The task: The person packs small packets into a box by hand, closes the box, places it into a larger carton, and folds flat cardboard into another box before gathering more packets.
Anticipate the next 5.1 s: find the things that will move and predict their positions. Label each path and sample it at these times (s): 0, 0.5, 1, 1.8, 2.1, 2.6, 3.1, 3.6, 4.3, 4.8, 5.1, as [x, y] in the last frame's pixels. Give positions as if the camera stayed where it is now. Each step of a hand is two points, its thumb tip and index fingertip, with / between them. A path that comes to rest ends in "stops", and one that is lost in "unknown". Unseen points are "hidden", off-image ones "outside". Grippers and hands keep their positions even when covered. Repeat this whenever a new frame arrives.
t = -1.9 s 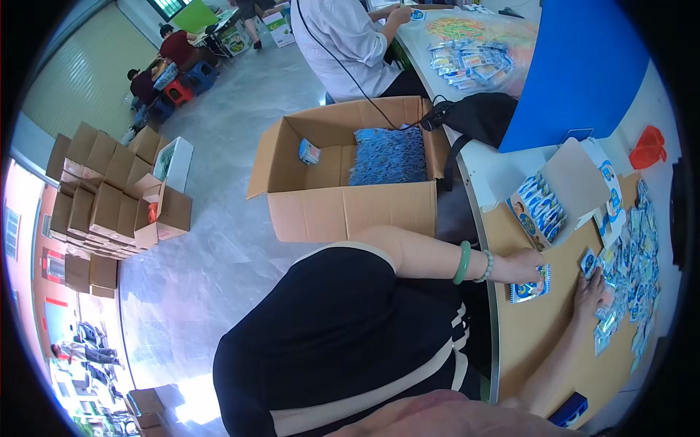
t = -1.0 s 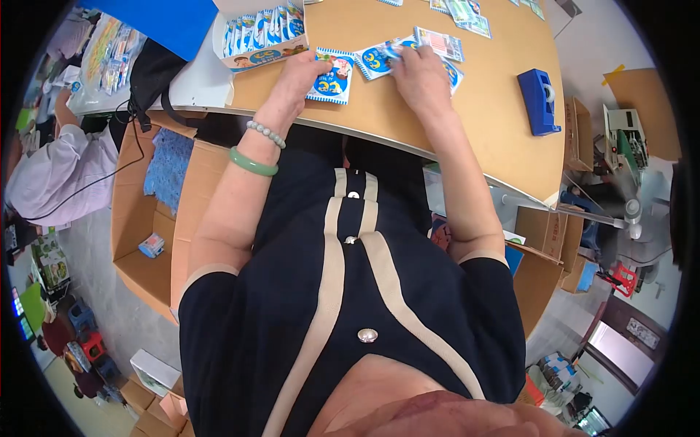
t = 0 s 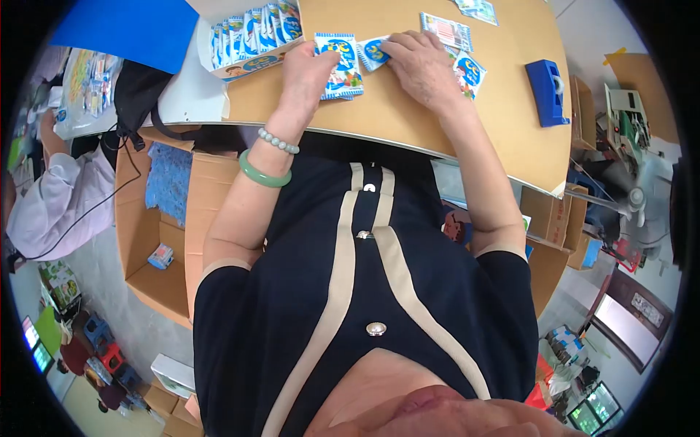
stack of blue and white packets: [338, 68] [356, 68] [365, 71] [369, 71] [369, 71] [371, 69] [375, 71] [372, 67] [373, 69] [378, 69] [382, 71]
blue and white packet with pink back: [446, 32] [446, 32] [446, 32] [446, 32] [446, 32] [446, 32] [446, 32] [446, 32] [392, 59] hidden hidden
blue and white packet: [456, 73] [456, 73] [456, 73] [456, 73] [456, 73] [456, 73] [423, 55] [394, 58] hidden hidden hidden
blue and white packet: [469, 74] [469, 74] [469, 74] [466, 71] [475, 65] [378, 66] hidden hidden hidden hidden hidden
blue and white packet: [413, 63] [413, 63] [408, 46] [377, 71] [378, 70] hidden hidden hidden hidden hidden hidden
blue and white packet: [376, 52] [361, 64] [371, 71] hidden hidden hidden hidden hidden hidden hidden hidden
left hand: [338, 52]/[343, 52] [360, 57]/[357, 57] [363, 54]/[359, 52] [367, 54]/[350, 53] [369, 53]/[350, 52] [381, 59]/[355, 52] [379, 61]/[352, 56] [380, 57]/[352, 52] [378, 58]/[353, 52] [385, 63]/[352, 50] [385, 65]/[350, 48]
right hand: [399, 54]/[394, 40] [366, 74]/[371, 68] [422, 64]/[426, 55] [459, 76]/[472, 65] [471, 82]/[475, 84] [394, 77]/[396, 67] [427, 68]/[429, 58] [389, 79]/[390, 67] [402, 58]/[411, 50] [403, 70]/[402, 59] [461, 3]/outside

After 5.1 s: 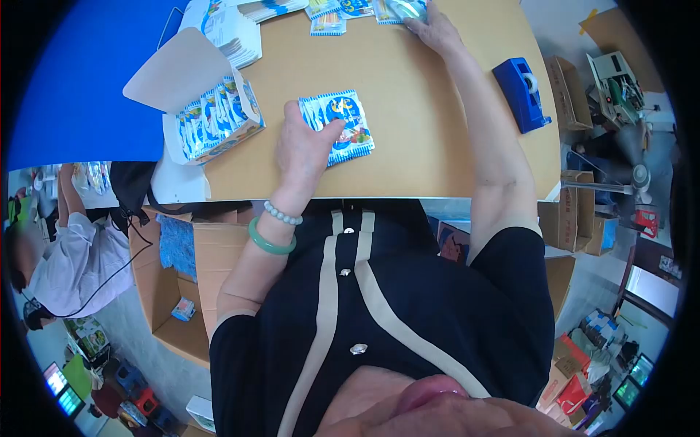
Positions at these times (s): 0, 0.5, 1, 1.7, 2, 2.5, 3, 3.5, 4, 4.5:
stack of blue and white packets: [338, 127] [337, 126] [335, 124] [339, 124] [337, 123] [347, 121] [347, 121] [344, 122] [300, 119] [302, 117]
blue and white packet: [407, 9] [378, 95] [350, 120] hidden hidden hidden hidden hidden hidden hidden
blue and white packet: hidden [439, 121] [439, 121] [367, 129] [359, 122] [367, 118] [366, 121] hidden hidden hidden
blue and white packet: hidden hidden hidden hidden hidden [424, 24] [419, 46] [363, 107] [310, 110] [313, 113]
left hand: [338, 121]/[303, 110] [340, 121]/[306, 111] [343, 118]/[305, 110] [344, 121]/[305, 112] [344, 118]/[308, 113] [351, 124]/[310, 107] [349, 124]/[310, 108] [348, 124]/[308, 110] [311, 107]/[272, 105] [313, 121]/[266, 108]
right hand: [410, 22]/[419, 3] [405, 106]/[401, 88] [367, 148]/[361, 129] [389, 140]/[389, 116] [366, 152]/[365, 118] [410, 56]/[412, 35] [428, 61]/[431, 46] [377, 127]/[380, 110] [321, 147]/[317, 114] [326, 28]/[344, 29]

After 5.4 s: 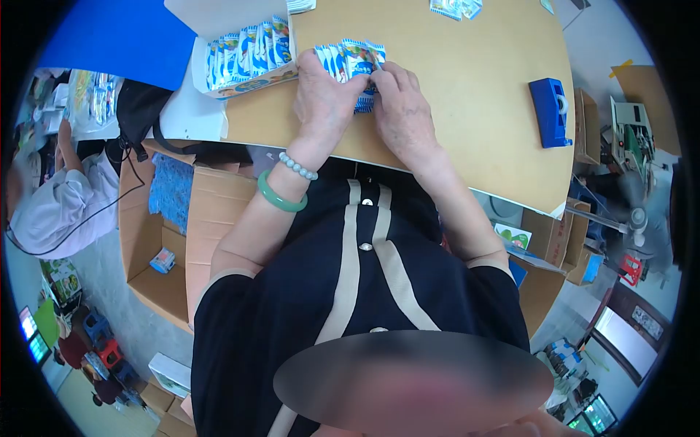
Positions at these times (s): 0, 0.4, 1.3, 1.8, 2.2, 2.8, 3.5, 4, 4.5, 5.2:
stack of blue and white packets: [351, 72] [354, 72] [356, 74] [356, 73] [358, 72] [363, 73] [356, 75] [365, 74] [368, 74] [378, 72]
blue and white packet: hidden hidden hidden hidden hidden outside [398, 91] [391, 80] [393, 80] hidden
blue and white packet: hidden hidden hidden hidden hidden hidden [438, 41] [438, 41] [434, 33] [402, 81]
blue and white packet: hidden hidden hidden hidden hidden outside [497, 92] stops
left hand: [366, 76]/[317, 56] [368, 77]/[320, 57] [367, 80]/[317, 57] [364, 79]/[314, 55] [368, 82]/[323, 55] [364, 86]/[319, 55] [366, 82]/[322, 55] [375, 81]/[324, 55] [373, 84]/[324, 55] [388, 86]/[339, 52]
right hand: [381, 92]/[379, 71] [394, 96]/[387, 62] [406, 67]/[406, 59] [381, 80]/[386, 61] [383, 79]/[382, 61] [382, 7]/outside [399, 77]/[389, 64] [381, 65]/[379, 47] [432, 40]/[439, 38] [410, 83]/[420, 66]

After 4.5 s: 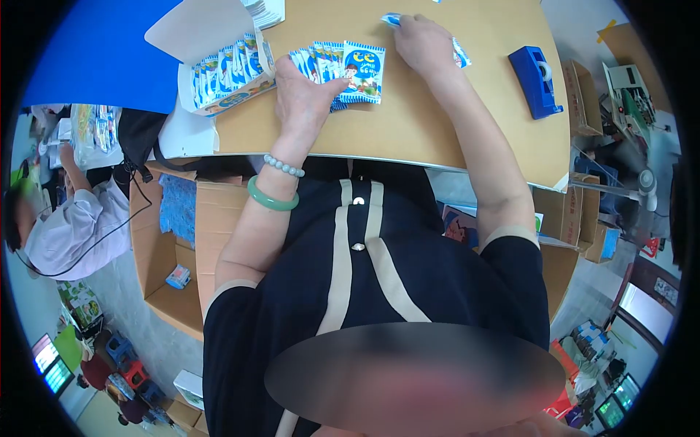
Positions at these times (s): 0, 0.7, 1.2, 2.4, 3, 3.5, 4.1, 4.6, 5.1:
blue and white display box with lid: [226, 71] [226, 71] [226, 71] [226, 71] [226, 71] [226, 71] [226, 71] [228, 68] [340, 66]
stack of blue and white packets: [339, 72] [347, 68] [353, 70] [351, 60] [329, 60] [208, 58] [211, 70] hidden hidden
blue and white packet: [396, 22] [369, 72] hidden hidden hidden hidden hidden hidden hidden
blue and white packet: [459, 55] [459, 55] [381, 76] hidden hidden hidden hidden hidden hidden
left hand: [345, 80]/[295, 62] [359, 80]/[308, 56] [356, 82]/[307, 57] [349, 58]/[342, 52] [330, 67]/[315, 57] [226, 59]/[215, 62] [216, 83]/[198, 85] [180, 80]/[189, 74] [304, 70]/[303, 61]
right hand: [398, 29]/[406, 26] [381, 73]/[389, 56] [371, 85]/[386, 74] [366, 67]/[387, 64] [349, 75]/[347, 59] [217, 69]/[235, 57] [227, 84]/[238, 61] [250, 29]/[254, 29] [394, 60]/[401, 48]

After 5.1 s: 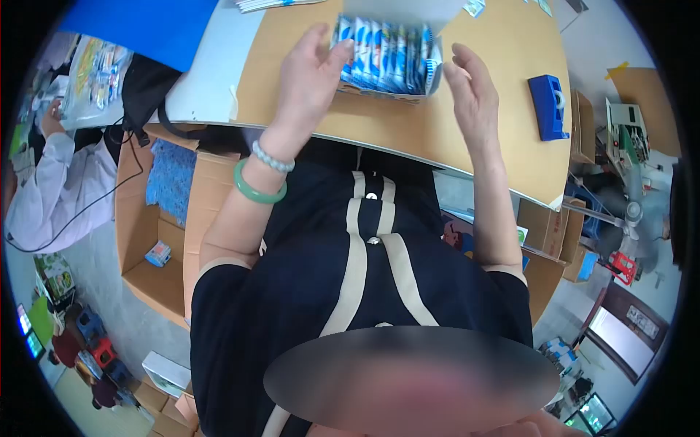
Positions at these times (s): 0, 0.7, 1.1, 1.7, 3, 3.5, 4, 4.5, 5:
left hand: [355, 53]/[351, 43] [403, 75]/[415, 62] [418, 77]/[414, 60] [415, 82]/[414, 74] [325, 68]/[315, 46] [348, 72]/[339, 43] [340, 72]/[333, 52] [345, 67]/[331, 51] [359, 69]/[348, 46]
right hand: [448, 64]/[451, 55] [429, 88]/[431, 78] [431, 80]/[433, 71] [439, 66]/[440, 55] [423, 70]/[421, 53] [417, 81]/[416, 74] [361, 50]/[340, 36] [366, 59]/[347, 50] [384, 74]/[366, 60]

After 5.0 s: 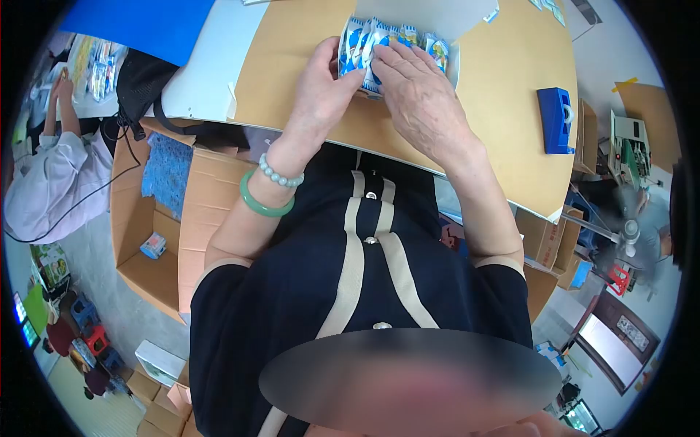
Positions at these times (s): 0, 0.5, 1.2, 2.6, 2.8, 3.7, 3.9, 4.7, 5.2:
left hand: [366, 74]/[355, 48] [398, 78]/[410, 62] [412, 78]/[428, 55] [406, 71]/[423, 42] [328, 33]/[325, 11] [362, 38]/[378, 15] [343, 47]/[378, 28] [376, 69]/[404, 34] [383, 68]/[399, 38]
right hand: [392, 81]/[374, 65] [445, 84]/[445, 63] [457, 88]/[462, 67] [429, 52]/[430, 39] [425, 53]/[430, 43] [428, 59]/[428, 28] [428, 79]/[428, 43] [423, 76]/[417, 46] [410, 77]/[407, 43]

